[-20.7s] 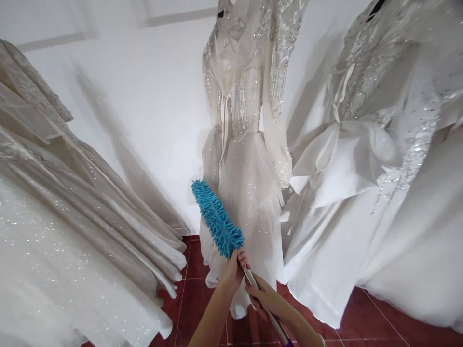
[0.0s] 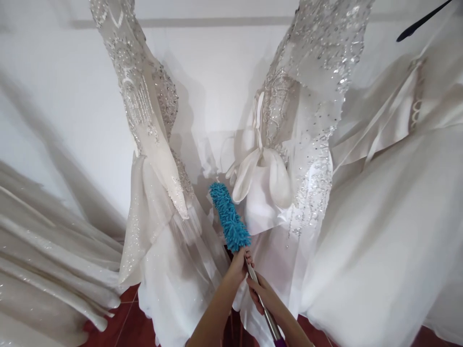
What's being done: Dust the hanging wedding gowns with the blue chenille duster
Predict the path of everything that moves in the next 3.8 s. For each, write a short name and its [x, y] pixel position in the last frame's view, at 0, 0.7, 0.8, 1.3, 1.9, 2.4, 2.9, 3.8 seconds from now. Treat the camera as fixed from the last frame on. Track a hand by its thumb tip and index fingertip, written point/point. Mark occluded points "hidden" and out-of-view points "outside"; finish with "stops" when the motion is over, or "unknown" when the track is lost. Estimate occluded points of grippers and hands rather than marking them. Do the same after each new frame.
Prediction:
blue chenille duster: [237, 235] [245, 217] [246, 223] [242, 241] [230, 224] [246, 231] [228, 237] [387, 214]
left hand: [251, 242]/[245, 252] [261, 225]/[253, 237] [262, 231]/[255, 241] [257, 245]/[250, 256] [248, 233]/[241, 244] [262, 240]/[255, 247] [244, 245]/[237, 256] [454, 291]/[437, 309]
right hand: [243, 274]/[243, 276] [252, 259]/[256, 264] [253, 263]/[257, 268] [249, 277]/[249, 279] [241, 270]/[238, 267] [253, 272]/[251, 271] [235, 281]/[232, 279] [393, 318]/[364, 301]

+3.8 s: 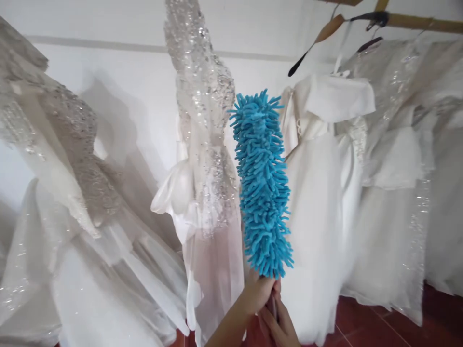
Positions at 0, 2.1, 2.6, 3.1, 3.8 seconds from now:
blue chenille duster: [264, 212] [262, 201] [256, 215] [264, 226] [258, 207]
right hand: [259, 300]/[254, 290] [273, 232]/[272, 238] [268, 244]/[265, 249] [274, 252]/[277, 259] [273, 240]/[273, 249]

